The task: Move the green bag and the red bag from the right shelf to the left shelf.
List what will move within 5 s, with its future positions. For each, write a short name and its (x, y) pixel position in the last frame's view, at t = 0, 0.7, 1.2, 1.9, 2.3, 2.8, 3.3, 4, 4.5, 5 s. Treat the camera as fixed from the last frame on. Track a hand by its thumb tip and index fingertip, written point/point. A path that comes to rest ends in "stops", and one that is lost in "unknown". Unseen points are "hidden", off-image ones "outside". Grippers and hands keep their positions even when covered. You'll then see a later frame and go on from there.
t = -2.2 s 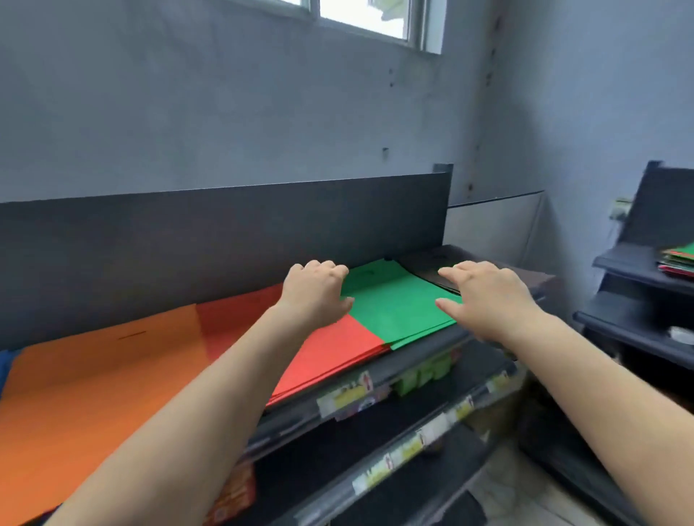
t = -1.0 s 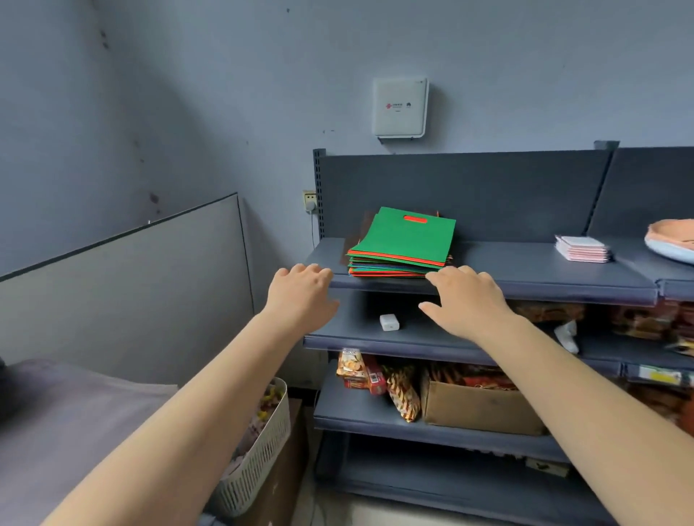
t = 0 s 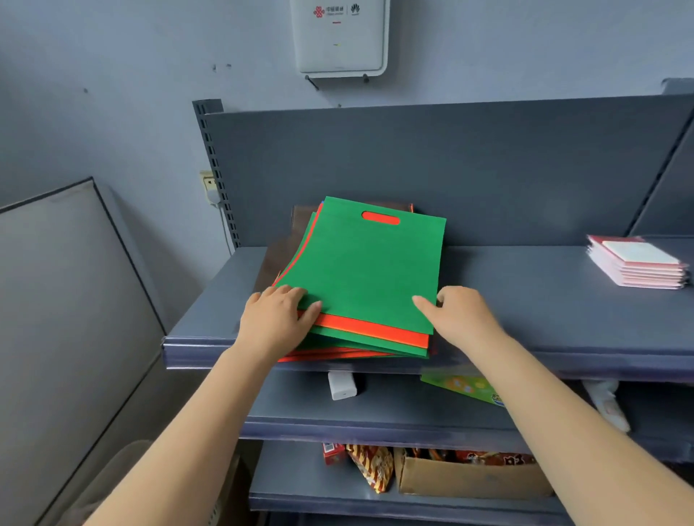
green non-woven bag: (369, 264) (403, 264) (401, 252) (213, 347) outside hidden hidden hidden hidden hidden
red non-woven bag: (369, 329) (316, 263) (299, 257) outside hidden hidden hidden hidden hidden hidden
left hand: (319, 300)/(305, 294) (301, 283)/(282, 279) (262, 262)/(261, 264) outside unknown
right hand: (414, 294)/(439, 316) (480, 282)/(481, 287) (485, 284)/(479, 270) (344, 361)/(336, 347) outside unknown

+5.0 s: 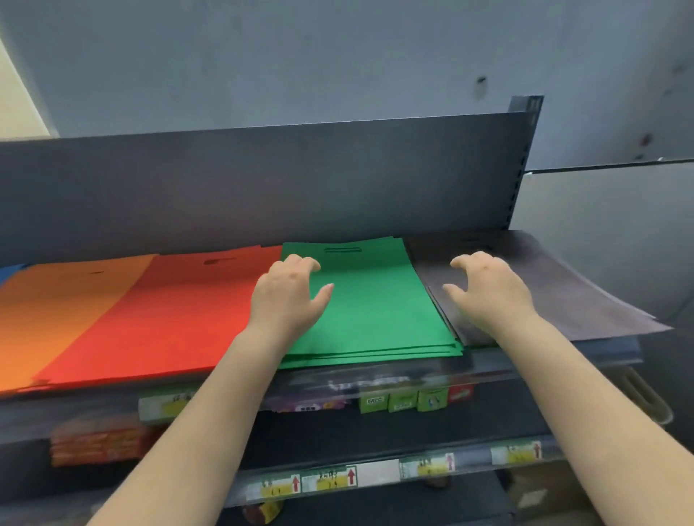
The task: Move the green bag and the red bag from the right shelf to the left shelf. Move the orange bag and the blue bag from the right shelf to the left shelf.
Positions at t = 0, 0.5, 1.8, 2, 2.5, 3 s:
left hand: (328, 279)/(314, 261) (581, 237)/(562, 205) outside outside outside outside
right hand: (446, 279)/(453, 256) (692, 267)/outside outside outside unknown

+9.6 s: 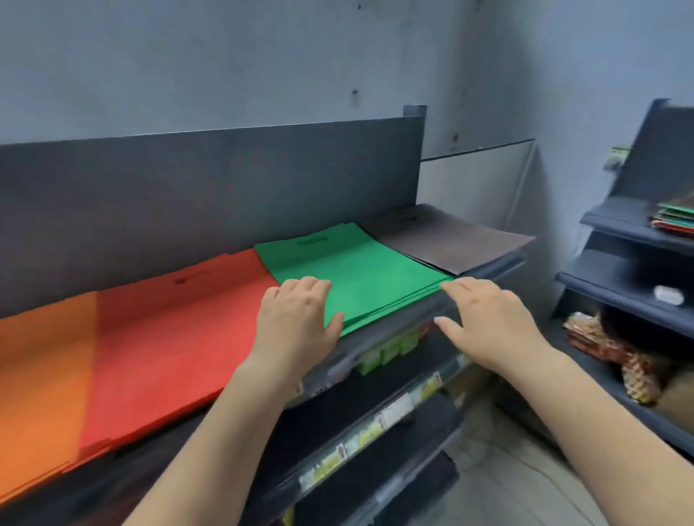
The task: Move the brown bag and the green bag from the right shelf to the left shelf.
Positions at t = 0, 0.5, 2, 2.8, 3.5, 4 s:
brown non-woven bag: (683, 200) (683, 200) (683, 200) outside outside (692, 207)
green non-woven bag: hidden outside outside outside (673, 184) (603, 204)
left hand: (344, 305)/(331, 279) (586, 273)/(574, 249) outside (676, 209)/(661, 208) (648, 196)/(653, 194) (595, 222)/(609, 218)
right hand: (428, 309)/(436, 273) (658, 297)/(672, 270) outside outside outside outside

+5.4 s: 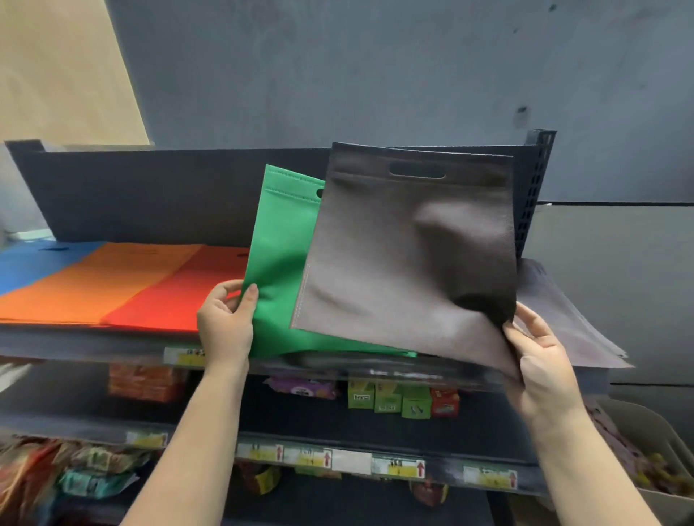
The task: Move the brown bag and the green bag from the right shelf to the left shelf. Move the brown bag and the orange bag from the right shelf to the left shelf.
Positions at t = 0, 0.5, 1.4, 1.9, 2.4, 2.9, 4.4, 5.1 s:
brown non-woven bag: (412, 255) (393, 235) (488, 300) (495, 309) stops
green non-woven bag: (282, 260) (341, 292) stops
left hand: (252, 286)/(249, 284) (272, 275)/(263, 271) (433, 298)/(412, 276) (672, 339)/(647, 296) outside outside outside (661, 355)/(675, 359)
right hand: (501, 320)/(495, 298) (465, 302)/(463, 281) (576, 312)/(593, 294) outside outside unknown

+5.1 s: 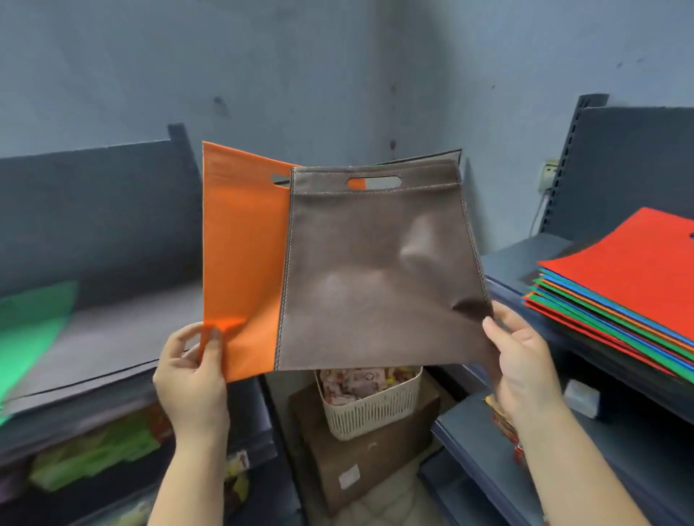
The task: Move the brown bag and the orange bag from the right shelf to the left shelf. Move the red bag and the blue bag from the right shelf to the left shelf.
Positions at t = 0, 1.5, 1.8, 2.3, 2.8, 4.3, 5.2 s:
brown non-woven bag: (380, 271) (197, 292) stops
orange non-woven bag: (247, 260) outside hidden hidden hidden outside hidden
right hand: (480, 321)/(471, 305) outside outside outside outside outside outside

